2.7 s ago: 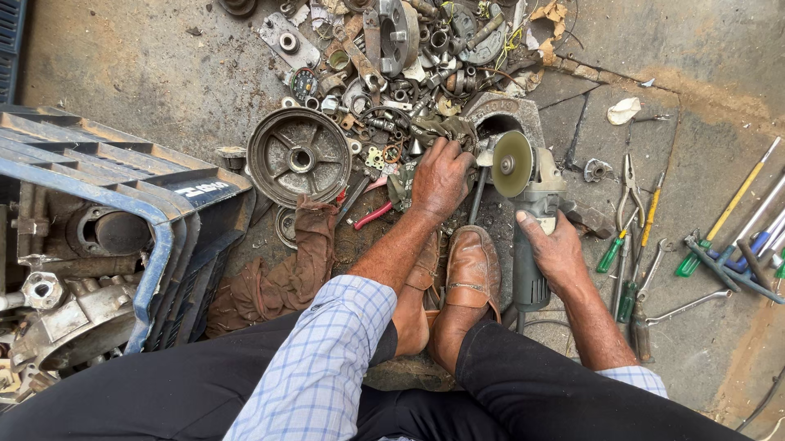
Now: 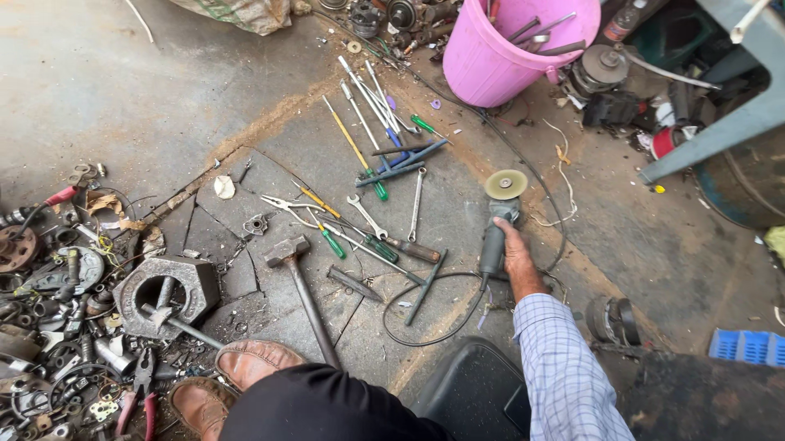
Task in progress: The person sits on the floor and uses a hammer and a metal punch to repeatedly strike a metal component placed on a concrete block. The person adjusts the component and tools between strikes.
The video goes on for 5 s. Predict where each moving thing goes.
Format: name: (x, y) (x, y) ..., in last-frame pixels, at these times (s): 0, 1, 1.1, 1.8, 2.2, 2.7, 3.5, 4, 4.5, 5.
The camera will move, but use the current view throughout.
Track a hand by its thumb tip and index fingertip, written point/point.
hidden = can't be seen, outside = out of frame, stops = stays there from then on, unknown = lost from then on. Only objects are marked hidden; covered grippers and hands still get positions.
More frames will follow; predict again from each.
angle grinder: (497, 230) (401, 277) stops
metal punch with mushroomed head: outside outside outside outside outside outside outside (96, 436) (46, 421) (59, 321)
left hand: (143, 395)/(123, 394) outside (136, 439)/(112, 431) (149, 408)/(130, 405) outside/(121, 434) outside outside outside (58, 417)/(26, 430) (80, 319)/(75, 312)

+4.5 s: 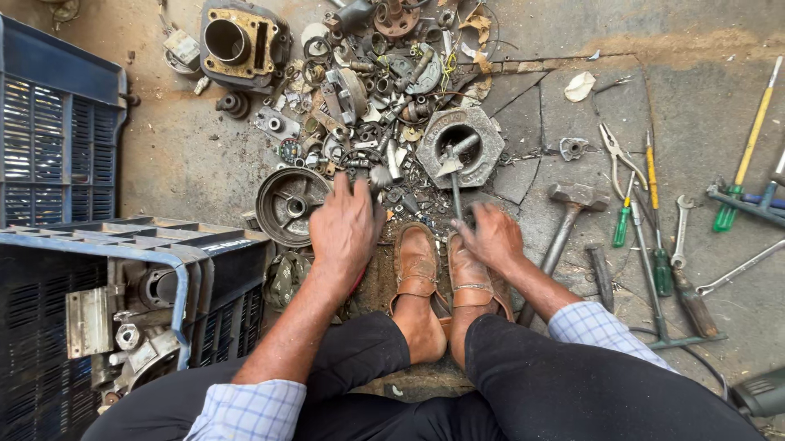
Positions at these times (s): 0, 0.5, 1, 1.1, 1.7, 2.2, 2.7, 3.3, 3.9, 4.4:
metal punch with mushroomed head: (372, 202) (435, 139) (451, 144) (452, 144) (456, 138) (450, 121) (448, 104) (390, 109) (396, 137) (423, 136)
long steel rod with metal fitting: (456, 191) (458, 192) (457, 196) (457, 195) (456, 192) (458, 188) (456, 176) (463, 155) (457, 180) (455, 183)
left hand: (379, 205)/(360, 198) (452, 151)/(450, 141) (469, 152)/(451, 128) (470, 152)/(451, 132) (478, 146)/(457, 127) (475, 131)/(457, 113) (470, 116)/(452, 97) (424, 114)/(414, 107) (424, 144)/(413, 139) (449, 138)/(442, 130)
right hand: (457, 222)/(476, 212) (462, 219)/(472, 216) (461, 219)/(472, 219) (461, 219)/(472, 219) (459, 214)/(468, 215) (459, 208)/(466, 208) (456, 210)/(461, 206) (460, 187)/(457, 190) (448, 209)/(449, 210) (447, 202)/(446, 208)

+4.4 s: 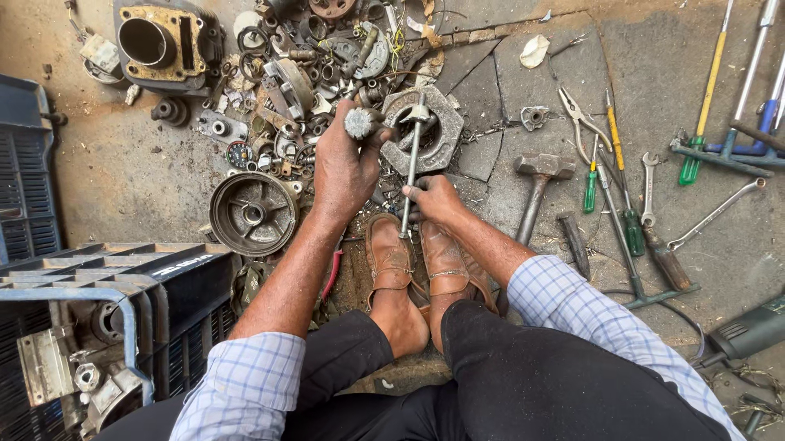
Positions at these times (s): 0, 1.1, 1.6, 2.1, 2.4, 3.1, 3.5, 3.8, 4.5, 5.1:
metal punch with mushroomed head: (362, 125) (406, 30) (383, 30) (413, 34) (420, 33) (421, 60) (418, 53) (414, 66) (382, 89) (386, 86)
left hand: (383, 126)/(373, 119) (421, 57)/(408, 32) (401, 42)/(391, 33) (429, 56)/(419, 32) (437, 57)/(426, 27) (436, 83)/(429, 38) (432, 81)/(421, 35) (429, 87)/(423, 78) (414, 96)/(405, 88) (413, 98)/(406, 90)

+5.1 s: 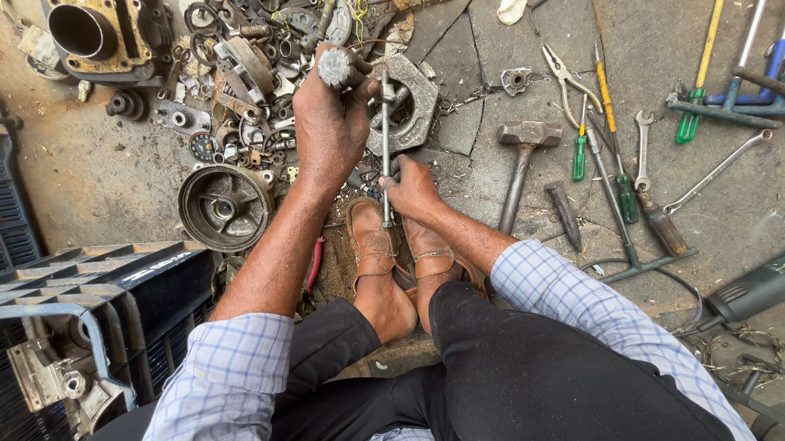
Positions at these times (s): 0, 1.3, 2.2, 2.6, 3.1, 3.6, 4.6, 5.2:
metal punch with mushroomed head: (340, 69) (345, 72) (356, 64) (360, 60) (362, 58) (374, 33) (307, 77) (329, 69)
left hand: (372, 79)/(362, 71) (374, 77)/(365, 72) (385, 75)/(374, 68) (391, 72)/(378, 64) (390, 71)/(378, 61) (395, 59)/(388, 44) (343, 86)/(339, 78) (364, 73)/(356, 71)

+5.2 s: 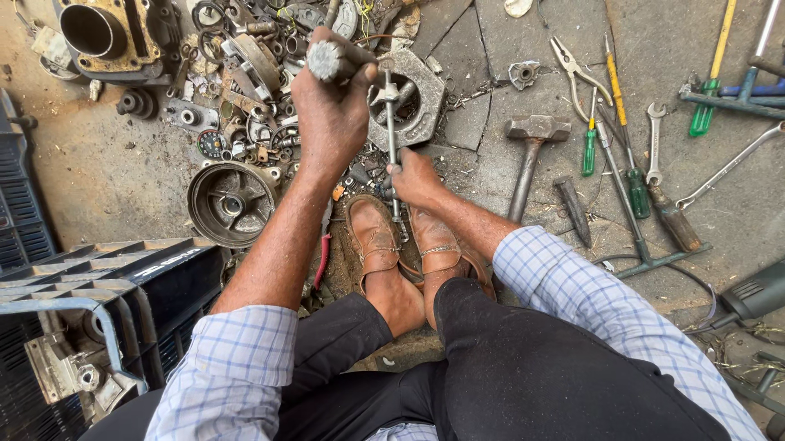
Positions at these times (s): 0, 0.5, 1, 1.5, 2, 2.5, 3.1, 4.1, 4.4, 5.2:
metal punch with mushroomed head: (332, 61) (352, 42) (357, 34) (352, 34) (348, 28) (347, 26) (358, 25) (389, 28) (370, 66) (330, 51)
long steel rod with metal fitting: (392, 143) (394, 141) (394, 141) (394, 141) (393, 143) (394, 143) (393, 146) (370, 159) stops
small sledgehammer: (527, 168) (527, 168) (527, 168) (527, 168) (527, 168) (527, 168) (527, 168) (527, 168) (521, 173) (511, 169)
left hand: (367, 65)/(359, 63) (388, 54)/(379, 48) (389, 49)/(380, 38) (385, 50)/(378, 46) (381, 44)/(372, 42) (382, 46)/(371, 41) (389, 46)/(378, 37) (401, 55)/(398, 27) (379, 79)/(375, 60) (359, 67)/(344, 59)
right hand: (388, 167)/(389, 162) (390, 170)/(391, 158) (389, 168)/(390, 158) (389, 169)/(391, 159) (390, 167)/(391, 162) (389, 167)/(391, 164) (391, 167)/(393, 164) (506, 173)/(541, 165) (512, 173)/(543, 164) (376, 193)/(386, 180)

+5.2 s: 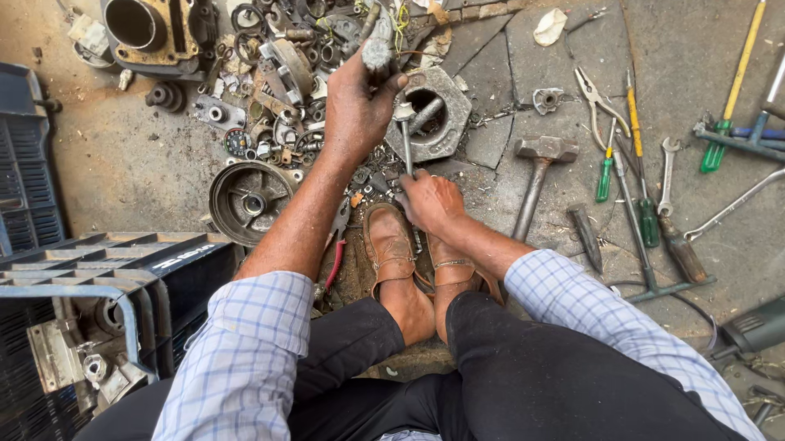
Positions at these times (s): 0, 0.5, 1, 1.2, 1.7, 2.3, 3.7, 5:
metal punch with mushroomed head: (378, 59) (383, 59) (386, 59) (390, 57) (398, 43) (407, 29) (400, 31) (396, 25)
long steel rod with metal fitting: (408, 159) (420, 143) (431, 144) (431, 145) (432, 141) (433, 145) (430, 147) (408, 164)
small sledgehammer: (534, 189) (534, 189) (534, 189) (534, 189) (534, 189) (534, 189) (534, 189) (543, 169)
left hand: (403, 77)/(390, 68) (416, 77)/(403, 70) (419, 76)/(407, 71) (422, 74)/(409, 69) (431, 64)/(420, 57) (436, 52)/(420, 41) (426, 42)/(412, 46) (417, 50)/(403, 53)
right hand: (397, 199)/(408, 187) (414, 187)/(415, 178) (430, 186)/(429, 180) (427, 190)/(430, 179) (430, 192)/(434, 171) (430, 192)/(432, 170) (431, 192)/(435, 173) (535, 178)/(571, 159)

